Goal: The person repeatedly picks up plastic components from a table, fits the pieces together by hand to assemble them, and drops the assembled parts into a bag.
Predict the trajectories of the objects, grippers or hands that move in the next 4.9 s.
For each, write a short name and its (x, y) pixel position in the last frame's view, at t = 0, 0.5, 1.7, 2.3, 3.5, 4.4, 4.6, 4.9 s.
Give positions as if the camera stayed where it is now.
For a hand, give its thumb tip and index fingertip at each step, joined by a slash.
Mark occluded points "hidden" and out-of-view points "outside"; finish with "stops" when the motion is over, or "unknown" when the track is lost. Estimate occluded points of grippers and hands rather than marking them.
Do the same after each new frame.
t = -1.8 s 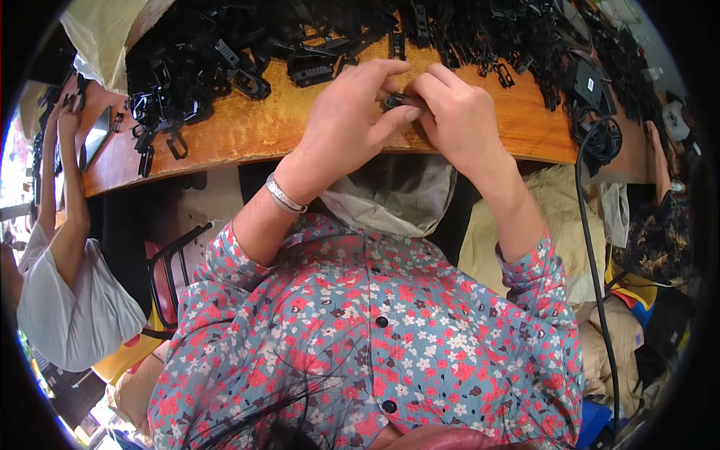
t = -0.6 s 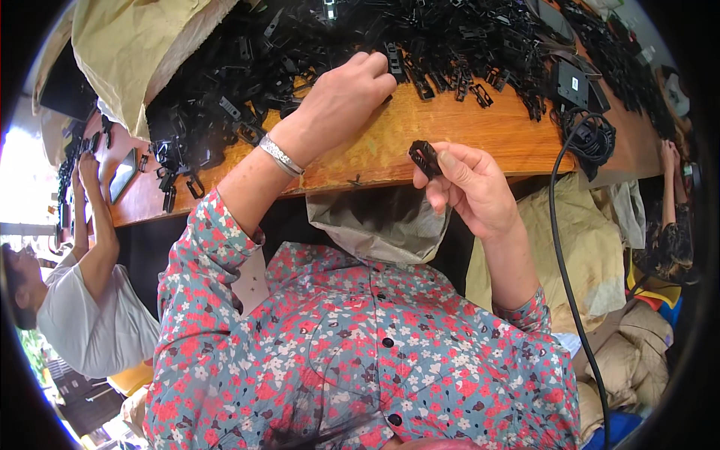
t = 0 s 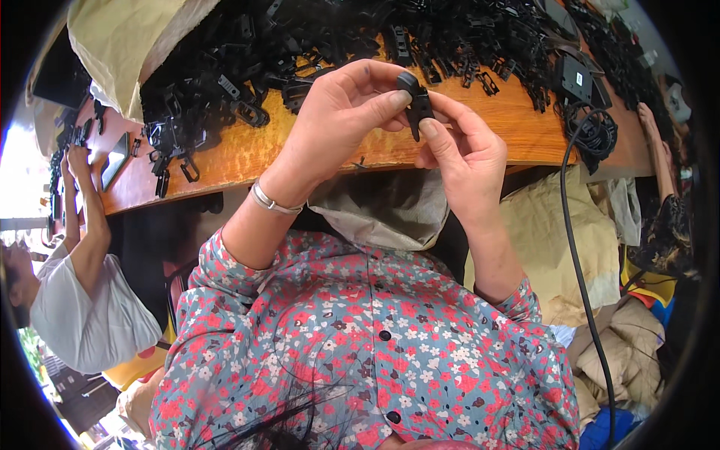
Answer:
black plastic buckle frame with insert: (420, 115) (410, 118) hidden (366, 204) hidden hidden hidden hidden
black plastic buckle cover: (408, 85) (402, 101) hidden (363, 200) hidden hidden hidden hidden
black rectangular plastic frame: (331, 97) (331, 97) (331, 97) (331, 97) (331, 97) (382, 122) stops
left hand: (403, 94)/(409, 79) (413, 126)/(407, 84) (399, 163)/(438, 171) (349, 144)/(363, 148) (321, 192)/(322, 184) (366, 133)/(367, 121) (367, 137)/(367, 115) (368, 133)/(366, 112)
right hand: (423, 123)/(425, 95) (400, 131)/(418, 116) (376, 209)/(368, 189) (367, 218)/(356, 206) (408, 216)/(406, 200) (456, 104)/(457, 99) (468, 112)/(471, 102) (456, 106)/(462, 101)

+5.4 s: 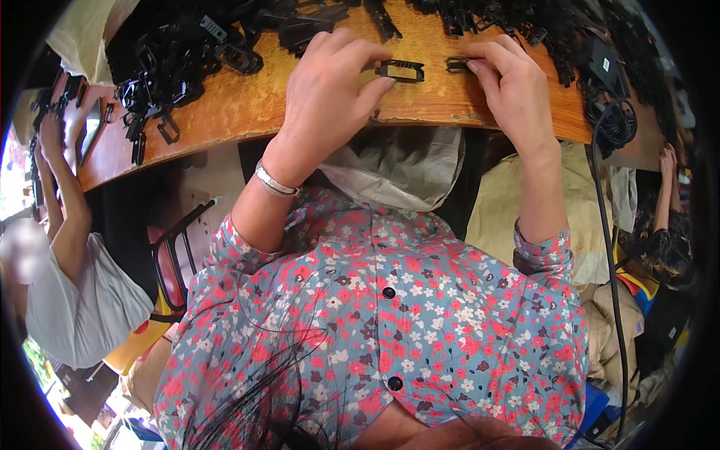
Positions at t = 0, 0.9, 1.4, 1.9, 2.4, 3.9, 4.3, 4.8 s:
black rectangular plastic frame: (401, 72) (398, 73) (437, 100) (416, 150) (425, 124) (436, 93) (424, 101) hidden
small black plastic insert: (459, 65) (406, 71) (437, 101) (416, 150) (425, 124) (437, 94) hidden hidden
black plastic buckle cover: (381, 20) (381, 20) (381, 20) (390, 24) (397, 27) (420, 78) (413, 85) hidden
left hand: (383, 80)/(382, 57) (399, 85)/(393, 59) (417, 101)/(415, 87) (408, 28)/(381, 17) (384, 37)/(376, 15) (433, 101)/(435, 63) (415, 96)/(416, 67) (463, 138)/(481, 148)
right hand: (474, 59)/(473, 51) (421, 65)/(421, 58) (457, 88)/(437, 91) (433, 137)/(407, 137) (441, 126)/(418, 111) (417, 102)/(433, 67) (411, 107)/(419, 75) (397, 174)/(392, 158)

